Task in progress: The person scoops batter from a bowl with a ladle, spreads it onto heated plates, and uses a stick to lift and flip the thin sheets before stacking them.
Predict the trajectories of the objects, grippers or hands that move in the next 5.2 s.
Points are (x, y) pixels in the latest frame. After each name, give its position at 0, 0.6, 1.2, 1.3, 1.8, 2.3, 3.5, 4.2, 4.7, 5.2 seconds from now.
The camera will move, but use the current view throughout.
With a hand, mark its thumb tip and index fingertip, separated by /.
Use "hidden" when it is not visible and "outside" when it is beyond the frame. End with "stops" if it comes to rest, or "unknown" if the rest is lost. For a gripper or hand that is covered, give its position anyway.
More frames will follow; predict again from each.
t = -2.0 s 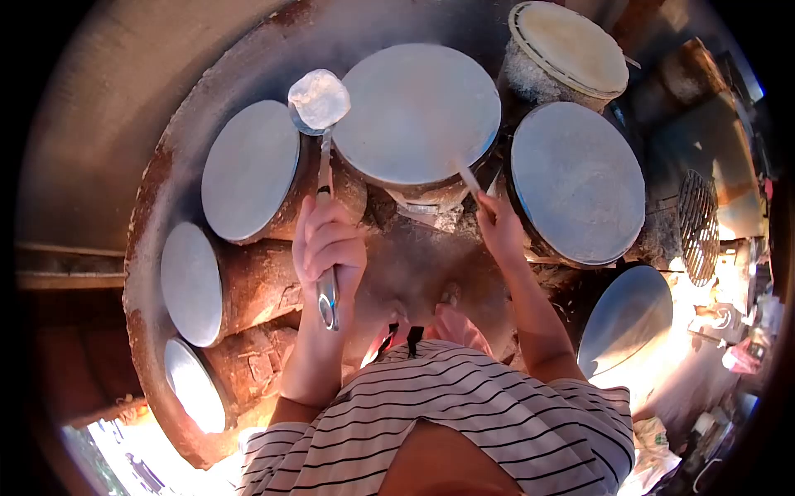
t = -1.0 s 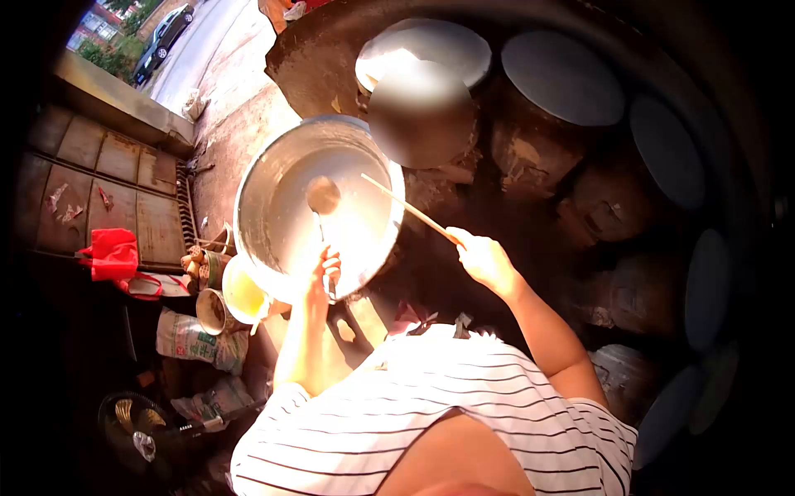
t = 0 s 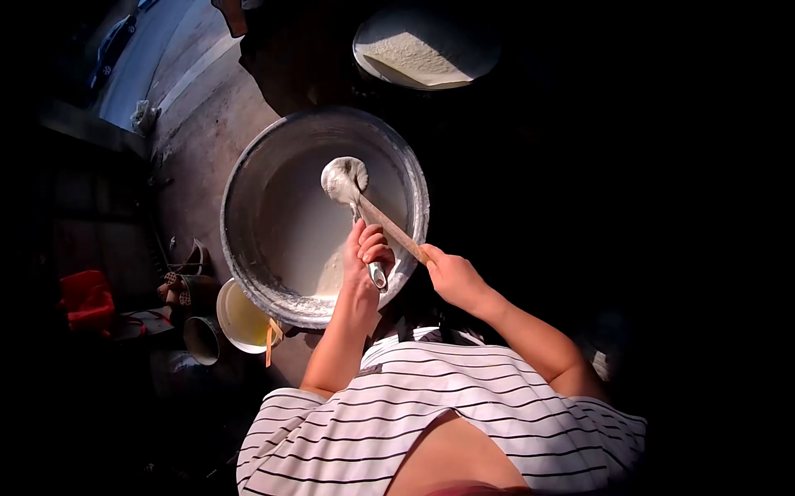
metal ladle: (358, 216) (97, 154) (193, 191) (247, 220) (666, 402) outside (615, 459) (631, 443) (635, 434) (634, 437)
flat wooden stick: (393, 229) (313, 81) (328, 178) (376, 215) (640, 424) outside (568, 475) (583, 477) (582, 488) (582, 480)
left hand: (361, 216)/(358, 240) (113, 201)/(139, 256) (193, 218)/(193, 261) (243, 226)/(240, 251) (637, 410)/(650, 410) (586, 495)/(586, 493) (613, 451)/(615, 458) (626, 436)/(631, 441) (626, 435)/(635, 435) (622, 442)/(635, 434)
right hand: (431, 262)/(424, 247) (410, 212)/(370, 157) (398, 243)/(371, 216) (430, 267)/(412, 246) (593, 458)/(608, 442) (521, 488)/(524, 489) (563, 468)/(564, 467) (578, 468)/(581, 471) (566, 483)/(572, 486) (569, 479)/(575, 476)

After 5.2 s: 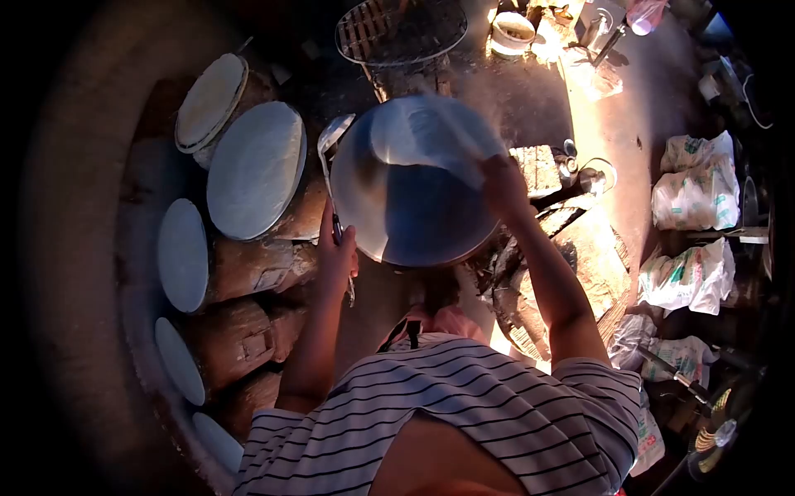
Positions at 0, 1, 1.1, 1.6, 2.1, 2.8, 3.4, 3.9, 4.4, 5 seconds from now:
metal ladle: (333, 207) (325, 244) (331, 256) (345, 270) (338, 280) (225, 283) (205, 291) (284, 274) (340, 262) outside
flat wooden stick: (466, 143) (396, 175) (397, 185) (405, 184) (463, 197) (337, 237) (379, 283) (433, 288) (484, 239) (497, 227)
left hand: (354, 230)/(330, 203) (338, 289)/(323, 261) (344, 303)/(330, 274) (344, 323)/(334, 288) (349, 324)/(335, 292) (243, 331)/(229, 288) (228, 342)/(214, 300) (301, 327)/(285, 280) (357, 317)/(337, 267) outside/(531, 476)
right hand: (478, 176)/(469, 166) (451, 197)/(439, 192) (461, 192)/(450, 187) (465, 191)/(453, 187) (509, 229)/(496, 217) (336, 270)/(338, 263) (379, 314)/(385, 302) (443, 311)/(438, 299) (499, 275)/(496, 263) (525, 272)/(521, 261)

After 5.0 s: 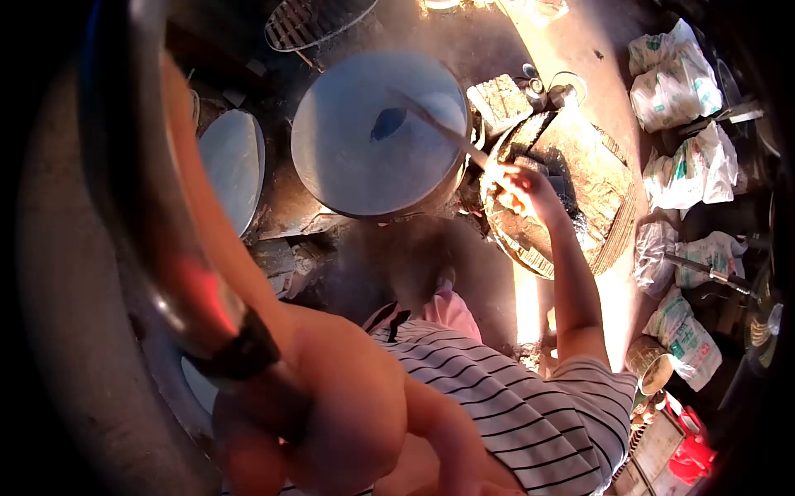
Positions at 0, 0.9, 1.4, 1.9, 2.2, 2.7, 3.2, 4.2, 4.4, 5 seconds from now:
metal ladle: (143, 211) (312, 170) (308, 184) (297, 222) (257, 202) (238, 309) outside outside stops
flat wooden stick: (462, 144) (440, 147) (428, 154) (384, 156) (381, 178) (415, 222) (353, 441) outside outside outside
left hand: outside/(210, 38) (329, 179)/(325, 168) (332, 177)/(324, 185) (300, 214)/(296, 229) (267, 212)/(267, 244) (270, 325)/(288, 353) outside outside outside outside
right hand: (507, 180)/(501, 172) (479, 178)/(470, 163) (483, 195)/(473, 181) (424, 219)/(422, 197) (442, 213)/(435, 196) (471, 234)/(461, 229) (367, 413)/(355, 415) (311, 488)/(309, 487) (306, 494)/(304, 491) outside

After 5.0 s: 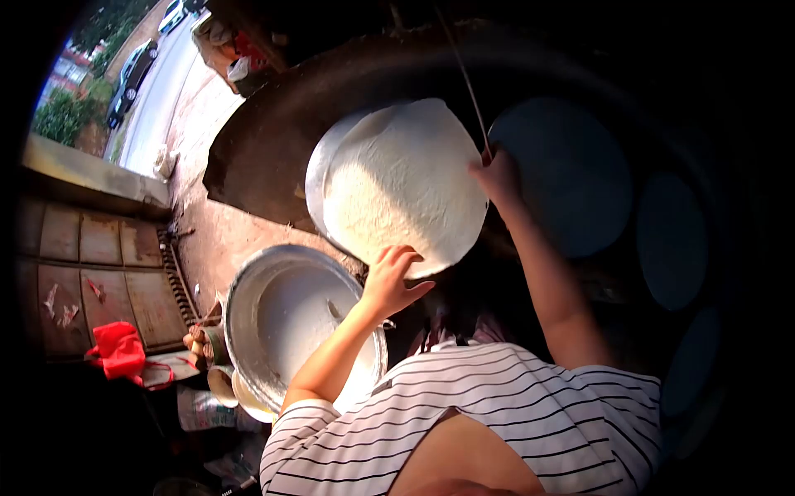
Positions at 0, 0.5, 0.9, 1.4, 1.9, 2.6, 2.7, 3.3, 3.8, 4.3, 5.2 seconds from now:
flat wooden stick: (470, 93) (733, 287) hidden hidden (689, 468) (690, 468) (687, 470) (653, 493) (653, 488) (660, 487) outside
thin round white sheet: (405, 188) (627, 298) (682, 460) hidden (708, 435) (708, 435) (707, 434) (699, 448) stops
left hand: (428, 282)/(421, 259) (586, 167)/(587, 147) (711, 398)/(713, 386) unknown
right hand: (468, 164)/(484, 161) (685, 352)/(693, 343) (649, 490)/(647, 492) unknown

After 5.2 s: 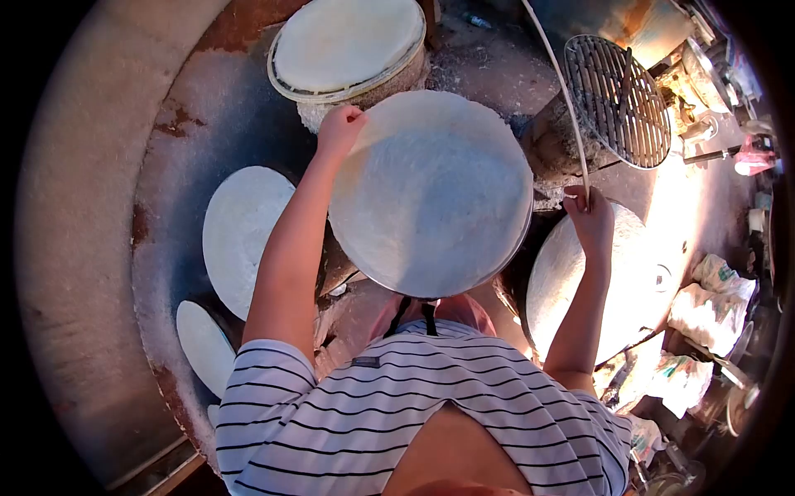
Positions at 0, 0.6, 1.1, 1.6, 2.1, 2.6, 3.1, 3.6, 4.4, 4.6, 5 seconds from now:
flat wooden stick: (568, 99) (576, 133) (592, 115) (607, 127) outside outside outside (258, 413) outside outside outside
thin round white sheet: (430, 192) (422, 192) (437, 184) (398, 234) (226, 57) (341, 38) (349, 36) stops
left hand: (366, 118)/(360, 120) (346, 140)/(342, 125) (346, 198)/(331, 153) (263, 311)/(210, 281) (115, 101)/(108, 83) (268, 102)/(269, 91) (168, 287)/(163, 280) (337, 448)/(327, 447) outside outside outside
right hand: (569, 200)/(572, 194) (570, 219)/(572, 213) (562, 166)/(571, 140) (552, 157)/(588, 171) outside (397, 36)/(387, 29) (425, 43)/(418, 43) (304, 414)/(311, 410) outside outside outside

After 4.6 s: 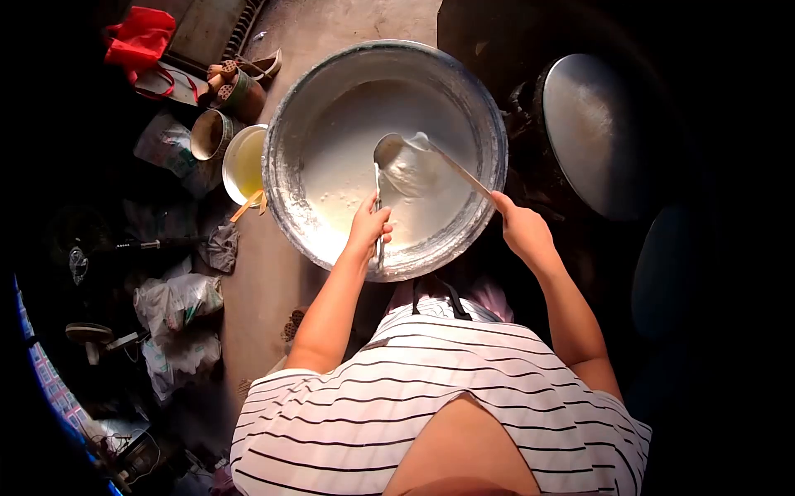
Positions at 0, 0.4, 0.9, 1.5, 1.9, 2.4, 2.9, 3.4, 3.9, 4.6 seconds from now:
metal ladle: (378, 196) (394, 180) (416, 188) (51, 138) (343, 183) (585, 398) outside outside outside outside
flat wooden stick: (462, 172) (438, 179) (452, 223) (588, 234) (482, 242) (545, 396) outside outside outside outside
left hand: (393, 212)/(380, 192) (400, 187)/(395, 177) (422, 188)/(414, 211) (86, 162)/(127, 271) (317, 197)/(332, 203) (584, 393)/(566, 402) outside outside outside outside
right hand: (504, 221)/(492, 200) (485, 227)/(473, 202) (469, 276)/(466, 250) (541, 386)/(553, 299) (493, 331)/(488, 295) (510, 426)/(523, 405) (427, 486)/(432, 492) outside outside outside

